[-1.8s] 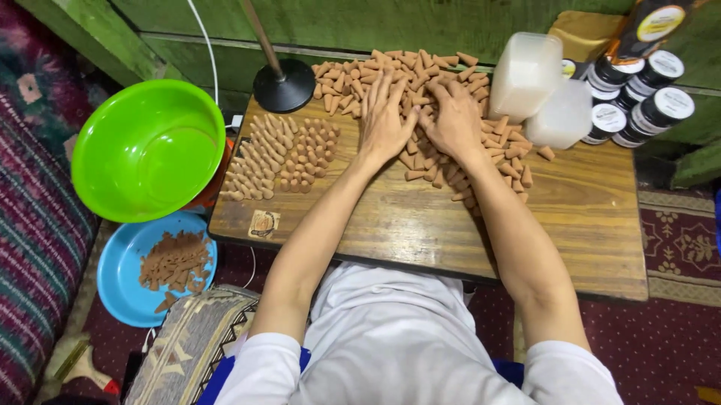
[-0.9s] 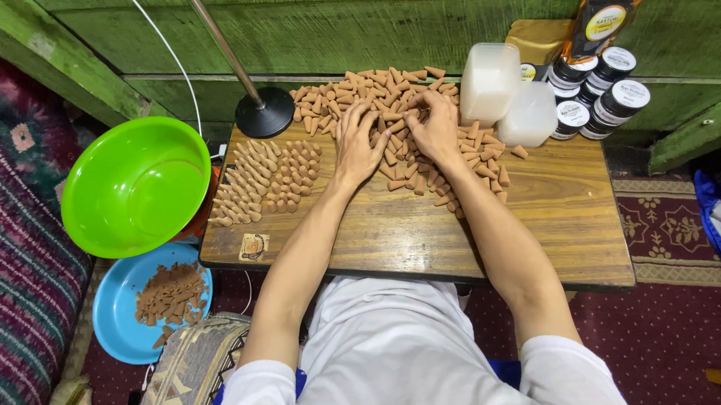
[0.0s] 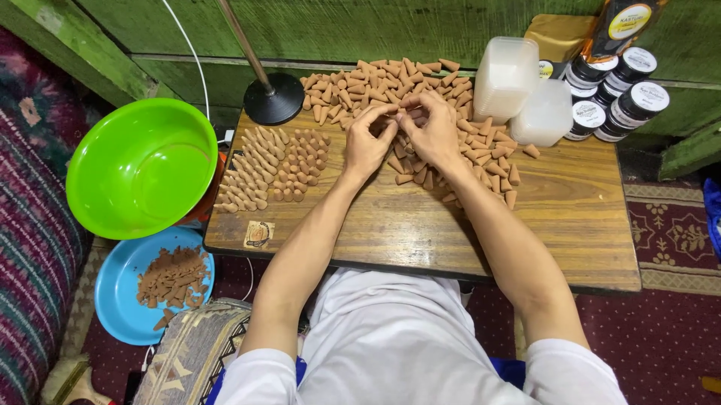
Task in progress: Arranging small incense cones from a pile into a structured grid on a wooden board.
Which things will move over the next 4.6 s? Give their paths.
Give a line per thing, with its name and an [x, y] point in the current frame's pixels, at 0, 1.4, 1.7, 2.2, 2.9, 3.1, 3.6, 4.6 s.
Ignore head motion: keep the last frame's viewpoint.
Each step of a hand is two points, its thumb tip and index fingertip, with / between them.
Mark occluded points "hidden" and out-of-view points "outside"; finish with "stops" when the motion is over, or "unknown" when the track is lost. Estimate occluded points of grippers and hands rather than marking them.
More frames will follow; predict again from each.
brown incense cone: [400, 111] [311, 193] [308, 190] [307, 189] [307, 187] [307, 187] hidden hidden
pile of brown incense cones: [434, 113] [434, 113] [434, 113] [434, 113] [434, 113] [434, 113] [418, 114] [420, 114]
left hand: [398, 123]/[400, 107] [326, 222]/[311, 204] [327, 222]/[312, 205] [327, 224]/[311, 206] [354, 192]/[350, 179] [366, 171]/[364, 159] [358, 117]/[358, 96] [373, 120]/[377, 110]
right hand: [400, 113]/[401, 102] [316, 201]/[316, 192] [314, 199]/[317, 194] [319, 199]/[318, 197] [354, 160]/[356, 157] [371, 139]/[375, 135] [395, 132]/[408, 99] [409, 108]/[417, 100]

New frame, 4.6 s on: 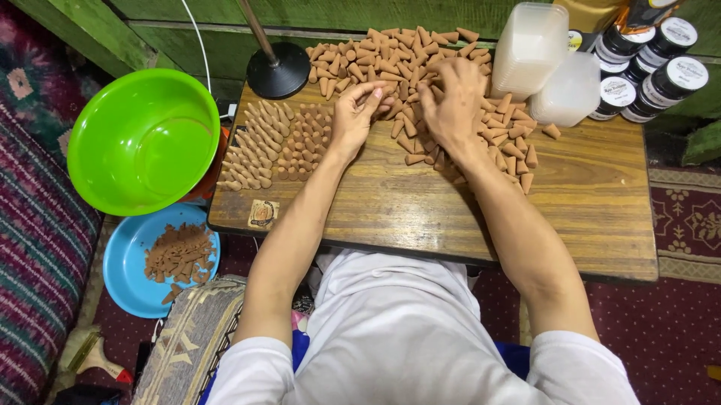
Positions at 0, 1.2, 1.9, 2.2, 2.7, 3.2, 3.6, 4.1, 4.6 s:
left hand: [383, 94]/[388, 83] [343, 97]/[340, 91] [336, 115]/[333, 103] [336, 117]/[333, 104] [336, 118]/[332, 104] [345, 120]/[336, 94] [345, 119]/[338, 95] [347, 119]/[336, 95] [356, 111]/[324, 72]
right hand: [422, 81]/[431, 72] [344, 99]/[339, 91] [344, 109]/[337, 106] [348, 109]/[340, 102] [347, 109]/[340, 104] [360, 98]/[366, 86] [364, 104]/[372, 95] [356, 105]/[364, 92] [362, 107]/[357, 98]

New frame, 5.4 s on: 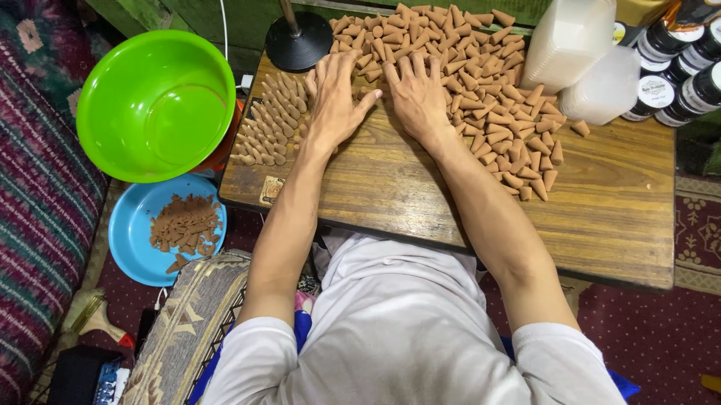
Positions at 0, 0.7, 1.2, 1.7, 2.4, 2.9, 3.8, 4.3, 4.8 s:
brown incense cone: [580, 128] [580, 128] [580, 128] [587, 129] [585, 138] [550, 98] [362, 100] [358, 104] hidden
left hand: [381, 92]/[359, 51] [421, 112]/[416, 76] [457, 127]/[432, 74] [551, 139]/[561, 102] [575, 149]/[583, 127] [543, 102]/[551, 89] [361, 108]/[356, 93] [364, 118]/[352, 96] [361, 121]/[352, 91]
right hand: [400, 86]/[389, 62] [451, 58]/[440, 41] [471, 74]/[481, 56] [585, 124]/[609, 127] [606, 140]/[597, 136] [554, 103]/[562, 93] [363, 104]/[363, 98] [359, 105]/[360, 98] [361, 109]/[366, 84]

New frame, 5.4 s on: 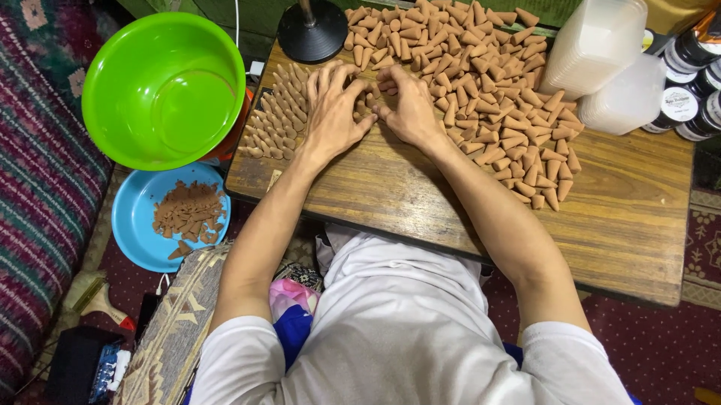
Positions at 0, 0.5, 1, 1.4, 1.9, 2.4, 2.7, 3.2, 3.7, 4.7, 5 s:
left hand: [373, 117]/[366, 89] [407, 104]/[404, 70] [462, 137]/[461, 66] [430, 104]/[419, 64] [428, 109]/[430, 103] [444, 113]/[441, 104] [451, 123]/[444, 102] [459, 128]/[455, 109] [462, 129]/[456, 111] [485, 158]/[476, 93] [481, 185]/[477, 88]
right hand: [375, 107]/[378, 82] [436, 88]/[444, 75] [493, 107]/[512, 72] [498, 102]/[520, 83] [451, 134]/[459, 122] [459, 137]/[485, 132] [477, 117]/[485, 124] [480, 128]/[480, 117] [478, 133]/[486, 125] [516, 100]/[535, 73] [515, 102]/[529, 86]

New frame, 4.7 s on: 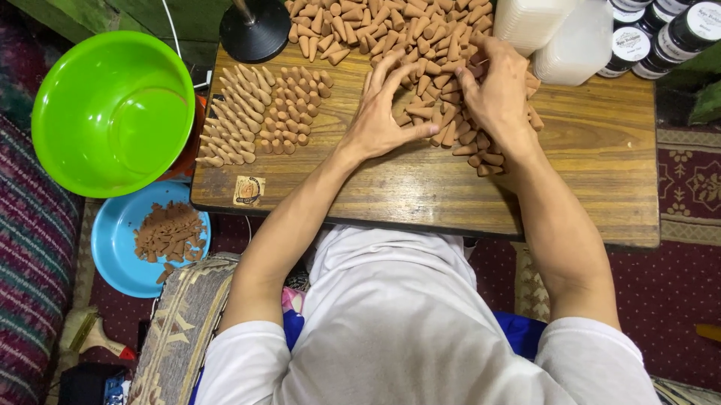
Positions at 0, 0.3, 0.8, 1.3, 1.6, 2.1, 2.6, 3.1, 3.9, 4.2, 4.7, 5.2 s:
pile of brown incense cones: [431, 62] [432, 62] [432, 64] [429, 65] [430, 65] [429, 66] [431, 68] [455, 79] [438, 85] [438, 82] [439, 81] [434, 78]
left hand: [438, 131]/[419, 67] [442, 159]/[419, 62] [437, 141]/[412, 61] [428, 127]/[413, 63] [423, 125]/[413, 69] [423, 116]/[409, 83] [428, 130]/[414, 76] [456, 170]/[431, 72] [412, 107]/[385, 75] [405, 99]/[379, 76] [403, 107]/[383, 91] [414, 100]/[390, 60]
right hand: [461, 67]/[474, 37] [460, 71]/[471, 52] [445, 111]/[451, 72] [440, 130]/[428, 105] [434, 125]/[437, 111] [437, 113]/[442, 96] [443, 112]/[444, 92] [493, 182]/[488, 131] [486, 165]/[484, 129] [488, 162]/[481, 129] [483, 155]/[482, 127] [465, 150]/[471, 124]

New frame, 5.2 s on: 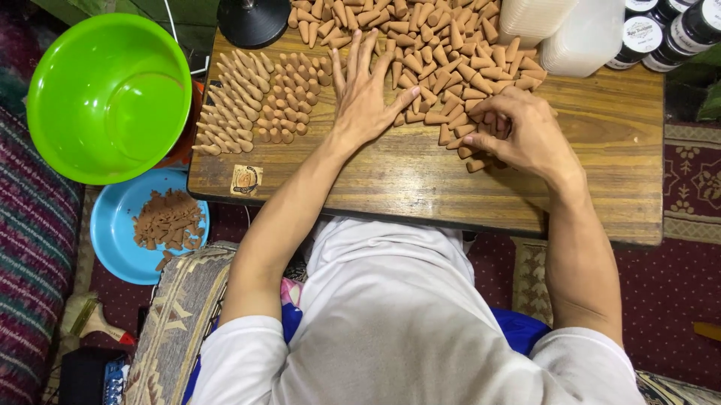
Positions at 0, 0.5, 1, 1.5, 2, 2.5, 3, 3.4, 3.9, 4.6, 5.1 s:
pile of brown incense cones: [439, 65] [439, 65] [438, 56] [436, 50] [435, 44] [434, 41] [435, 37] [437, 36] [440, 32] [444, 30] [449, 32]
left hand: [419, 88]/[395, 46] [413, 77]/[393, 50] [410, 77]/[394, 60] [420, 90]/[404, 66] [438, 144]/[416, 50] [449, 150]/[431, 59] [467, 129]/[445, 45] [465, 129]/[441, 46] [473, 115]/[452, 40] [469, 98]/[463, 40] [472, 102]/[465, 42]
right hand: [469, 141]/[476, 114] [466, 139]/[476, 115] [464, 138]/[475, 116] [457, 180]/[456, 132] [465, 152]/[464, 117] [456, 145]/[466, 114] [460, 132]/[474, 98] [459, 158]/[467, 92] [460, 123]/[475, 94] [467, 107]/[481, 89] [472, 98]/[476, 69]

